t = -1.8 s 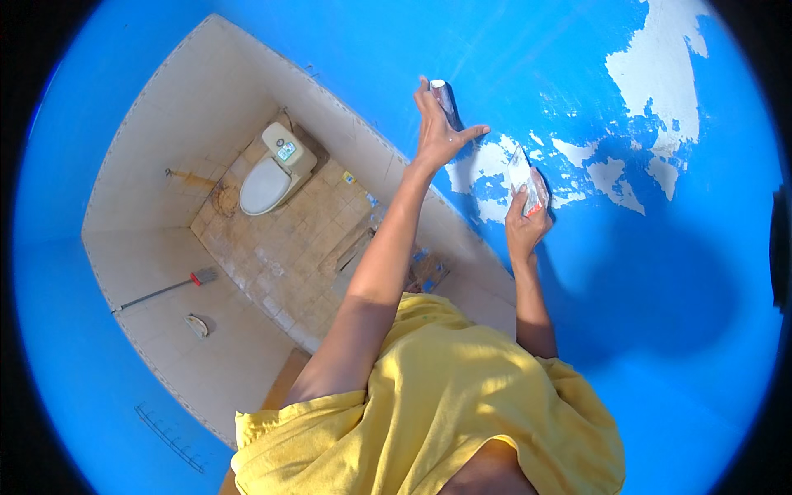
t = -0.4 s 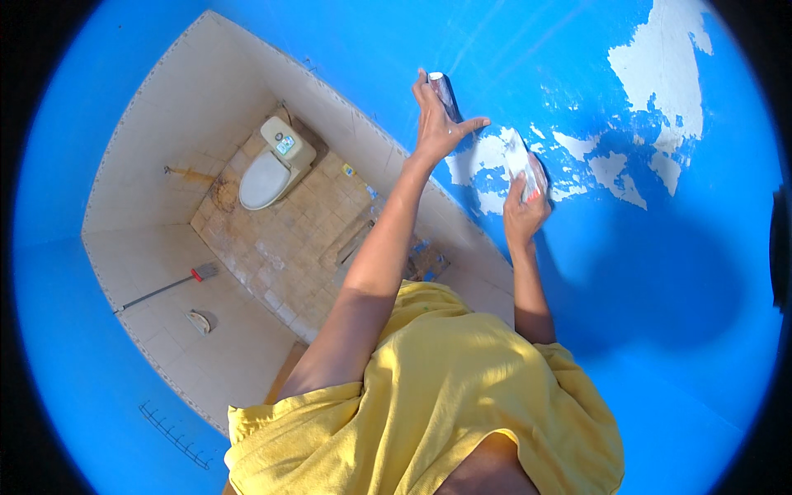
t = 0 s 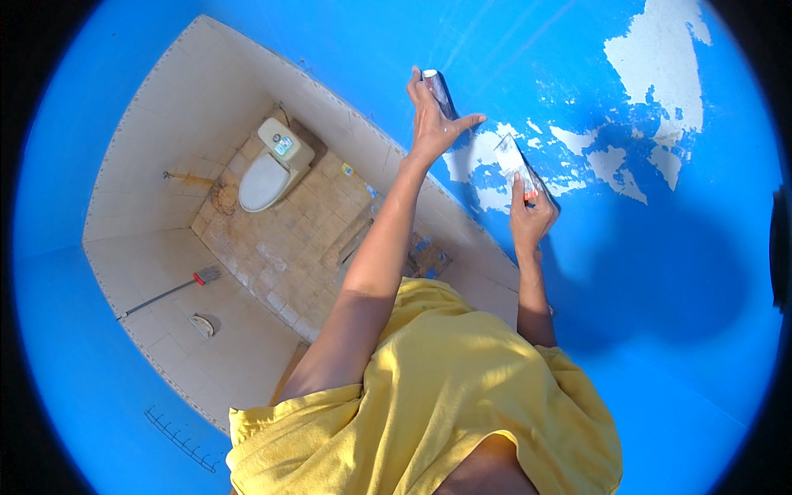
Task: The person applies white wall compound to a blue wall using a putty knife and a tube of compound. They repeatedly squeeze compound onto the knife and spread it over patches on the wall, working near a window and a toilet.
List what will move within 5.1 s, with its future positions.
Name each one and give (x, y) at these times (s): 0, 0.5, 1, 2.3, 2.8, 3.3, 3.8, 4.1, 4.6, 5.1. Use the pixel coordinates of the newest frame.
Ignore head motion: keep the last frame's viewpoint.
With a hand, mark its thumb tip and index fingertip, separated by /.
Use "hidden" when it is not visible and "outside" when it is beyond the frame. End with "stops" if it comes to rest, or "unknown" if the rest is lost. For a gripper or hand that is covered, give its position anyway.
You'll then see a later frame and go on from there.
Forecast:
wide putty knife with orange grip: (516, 170) (512, 165) (512, 163) (509, 160) (510, 162) (511, 162) (510, 163) (510, 164) (508, 161) (503, 157)
right hand: (520, 179)/(524, 177) (513, 173)/(516, 172) (516, 174)/(520, 167) (513, 174)/(516, 168) (515, 171)/(516, 167) (516, 171)/(518, 165) (513, 173)/(515, 166) (512, 174)/(515, 166) (511, 173)/(512, 166) (507, 172)/(508, 165)

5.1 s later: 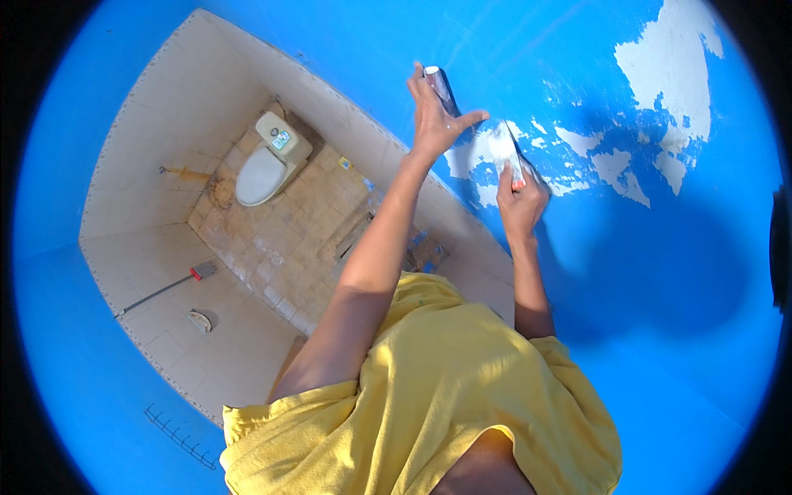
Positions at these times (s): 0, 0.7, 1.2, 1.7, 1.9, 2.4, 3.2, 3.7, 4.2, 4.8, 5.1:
wide putty knife with orange grip: (505, 155) (507, 159) (507, 160) (501, 157) (504, 158) (507, 157) (515, 161) (527, 176) (498, 179) (484, 165) (485, 163)
small purple-silver tube: (438, 89) (438, 89) (438, 89) (438, 89) (437, 89) (439, 88) (437, 88) (440, 86) (437, 89) (442, 152) (447, 146)
left hand: (490, 118)/(418, 67) (490, 118)/(417, 67) (488, 119)/(416, 68) (490, 117)/(417, 67) (490, 117)/(417, 66) (489, 118)/(417, 67) (474, 105)/(418, 67) (497, 121)/(421, 70) (492, 123)/(419, 71) (470, 156)/(452, 150) (479, 150)/(463, 144)
right hand: (509, 170)/(510, 163) (509, 171)/(510, 168) (509, 174)/(510, 168) (507, 172)/(509, 166) (508, 170)/(510, 164) (510, 169)/(512, 164) (516, 177)/(518, 169) (530, 184)/(535, 177) (499, 191)/(505, 178) (484, 170)/(480, 161) (489, 170)/(486, 158)

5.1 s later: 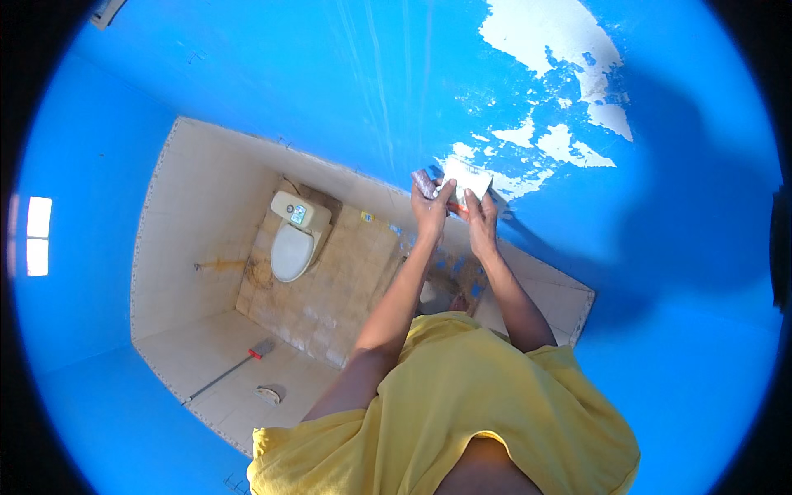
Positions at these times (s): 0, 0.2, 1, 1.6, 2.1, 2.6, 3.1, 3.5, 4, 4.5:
wide putty knife with orange grip: (465, 186) (468, 184) (465, 186) (467, 185) (469, 179) (474, 173) (476, 167) (475, 177) (480, 185) (482, 186)
small purple-silver tube: (424, 184) (424, 177) (424, 181) (425, 177) (425, 172) (425, 166) (424, 159) (426, 167) (431, 173) (435, 174)
left hand: (453, 177)/(439, 176) (455, 174)/(439, 173) (450, 174)/(435, 175) (454, 173)/(438, 172) (455, 166)/(441, 166) (458, 162)/(443, 163) (458, 157)/(444, 158) (460, 161)/(446, 163) (464, 169)/(450, 169) (467, 170)/(452, 171)
right hand: (471, 191)/(466, 180) (470, 189)/(466, 179) (468, 191)/(463, 182) (469, 189)/(467, 179) (472, 184)/(467, 173) (477, 180)/(473, 169) (479, 178)/(473, 165) (478, 183)/(474, 170) (479, 191)/(477, 178) (483, 188)/(478, 179)

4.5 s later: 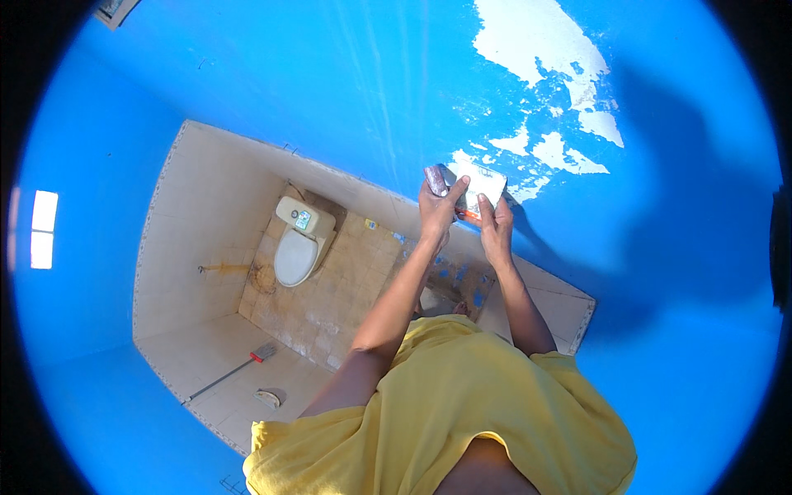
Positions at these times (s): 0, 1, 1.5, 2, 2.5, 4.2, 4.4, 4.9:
wide putty knife with orange grip: (481, 193) (486, 177) (488, 170) (490, 174) (486, 163) (484, 145) (490, 156) (485, 151)
small purple-silver tube: (436, 181) (438, 167) (437, 160) (438, 164) (432, 154) (430, 140) (437, 147) (428, 151)
left hand: (467, 178)/(452, 178) (470, 165)/(456, 167) (472, 159)/(457, 163) (473, 161)/(459, 161) (466, 145)/(453, 151) (464, 132)/(452, 137) (471, 138)/(458, 145) (465, 138)/(447, 147)
right hand: (482, 195)/(477, 186) (488, 186)/(484, 174) (488, 185)/(488, 172) (491, 182)/(487, 169) (487, 168)/(483, 155) (489, 154)/(487, 141) stops

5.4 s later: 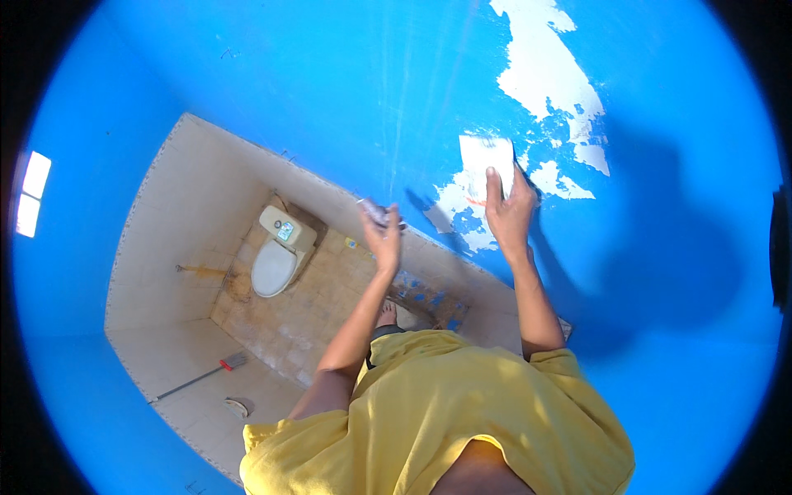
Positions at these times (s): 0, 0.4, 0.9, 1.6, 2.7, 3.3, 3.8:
wide putty knife with orange grip: (486, 168) (501, 178) (495, 164) (493, 159) (648, 170) outside outside
small purple-silver tube: (376, 213) (311, 60) (322, 26) outside outside (342, 317) (334, 345)
left hand: (391, 203)/(373, 200) (339, 64)/(301, 51) outside outside outside (353, 324)/(335, 308) (344, 347)/(329, 341)
right hand: (492, 174)/(498, 160) (506, 173)/(508, 165) (498, 159)/(503, 151) (497, 153)/(504, 147) (677, 180)/(666, 153) outside outside

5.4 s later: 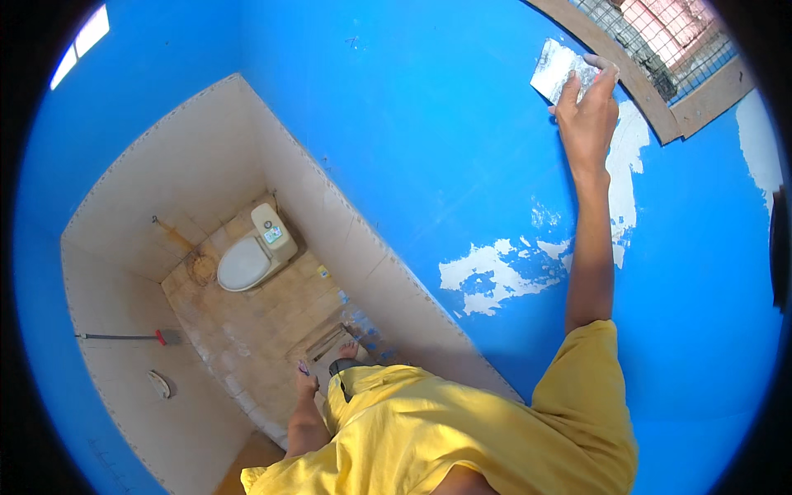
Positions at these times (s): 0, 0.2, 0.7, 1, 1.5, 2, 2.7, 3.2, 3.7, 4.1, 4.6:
wide putty knife with orange grip: (566, 77) (579, 95) (580, 74) (592, 91) (579, 75) (590, 85) (547, 53) (525, 51) (481, 6) outside outside
small purple-silver tube: (304, 370) (302, 363) (305, 353) (303, 355) (304, 358) (304, 353) (306, 358) (303, 370) (302, 377) stops
left hand: (312, 375)/(299, 363) (309, 370)/(297, 359) (311, 361)/(298, 348) (311, 363)/(298, 349) (311, 364)/(299, 353) (311, 361)/(298, 349) (312, 362)/(301, 354) (312, 374)/(298, 363) (311, 383)/(296, 372) (311, 386)/(297, 379) (310, 387)/(297, 379)
right hand: (584, 91)/(597, 76) (581, 92)/(594, 78) (584, 79)/(601, 70) (597, 90)/(618, 84) (586, 83)/(603, 77) (601, 90)/(616, 84) (552, 51)/(575, 44) (522, 53)/(551, 52) (477, 1)/(478, 9) outside/(471, 4) outside

